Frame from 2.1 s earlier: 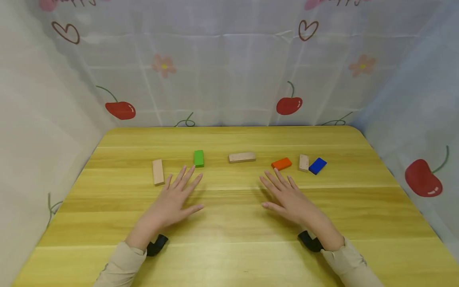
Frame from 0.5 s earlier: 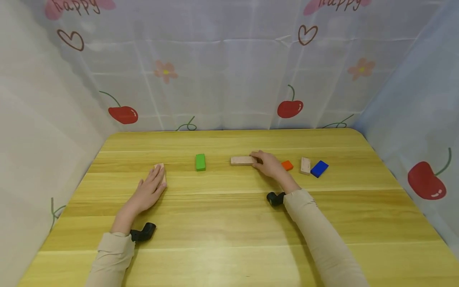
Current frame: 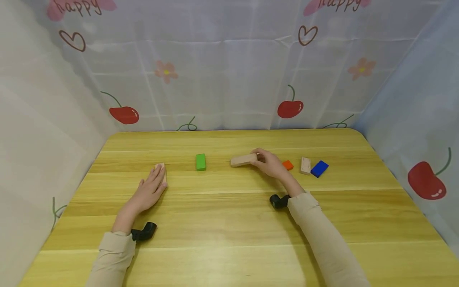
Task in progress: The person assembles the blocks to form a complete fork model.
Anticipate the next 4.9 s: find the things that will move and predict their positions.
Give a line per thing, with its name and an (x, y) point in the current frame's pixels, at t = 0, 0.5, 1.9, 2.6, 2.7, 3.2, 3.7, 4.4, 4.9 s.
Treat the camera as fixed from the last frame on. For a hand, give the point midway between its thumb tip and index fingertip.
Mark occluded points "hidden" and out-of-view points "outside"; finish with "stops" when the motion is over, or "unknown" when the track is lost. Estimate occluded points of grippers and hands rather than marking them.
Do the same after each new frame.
long wooden block: (244, 159) (245, 172) (245, 192) stops
long wooden block: (161, 175) (161, 175) (161, 175) (160, 171) (159, 171) (161, 167) (221, 159) (242, 168) (244, 171)
right hand: (252, 158) (254, 160) (247, 181) (248, 194) stops

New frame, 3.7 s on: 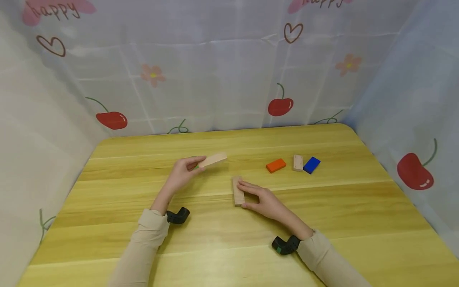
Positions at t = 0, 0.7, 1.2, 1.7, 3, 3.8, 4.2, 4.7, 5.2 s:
long wooden block: (212, 161) (235, 168) (236, 172) stops
short wooden block: (298, 163) (298, 163) (298, 163) (298, 163) (295, 163) (266, 179) (247, 206) (243, 214) (241, 216)
left hand: (207, 163) (230, 168) (232, 173) (236, 173) (238, 180) unknown

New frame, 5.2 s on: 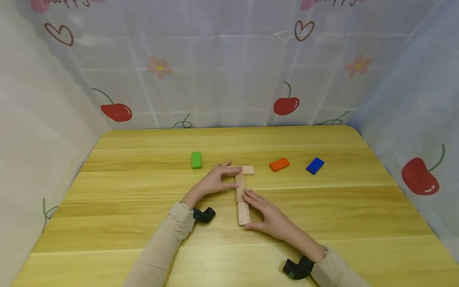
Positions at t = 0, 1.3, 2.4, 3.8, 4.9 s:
orange block: (279, 164) (279, 164) (276, 160) hidden (253, 160)
left hand: (242, 178) (248, 189) stops
right hand: (245, 210) (284, 161) (278, 160) unknown

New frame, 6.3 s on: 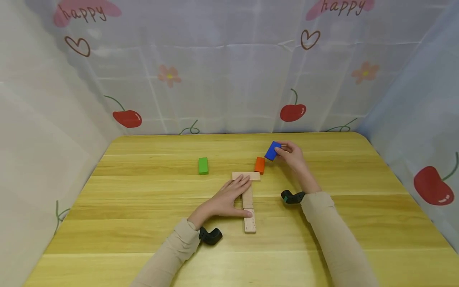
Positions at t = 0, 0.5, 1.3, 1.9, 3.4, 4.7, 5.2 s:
blue block: (273, 151) (246, 157) (244, 163) stops
green block: (203, 166) (203, 166) (203, 166) (203, 166) (204, 165) (228, 162) (231, 164)
left hand: (253, 197) (253, 197) (253, 197) (253, 197) (205, 165) (229, 162) (232, 165)
right hand: (278, 146) (248, 151) (245, 157) (248, 156) unknown

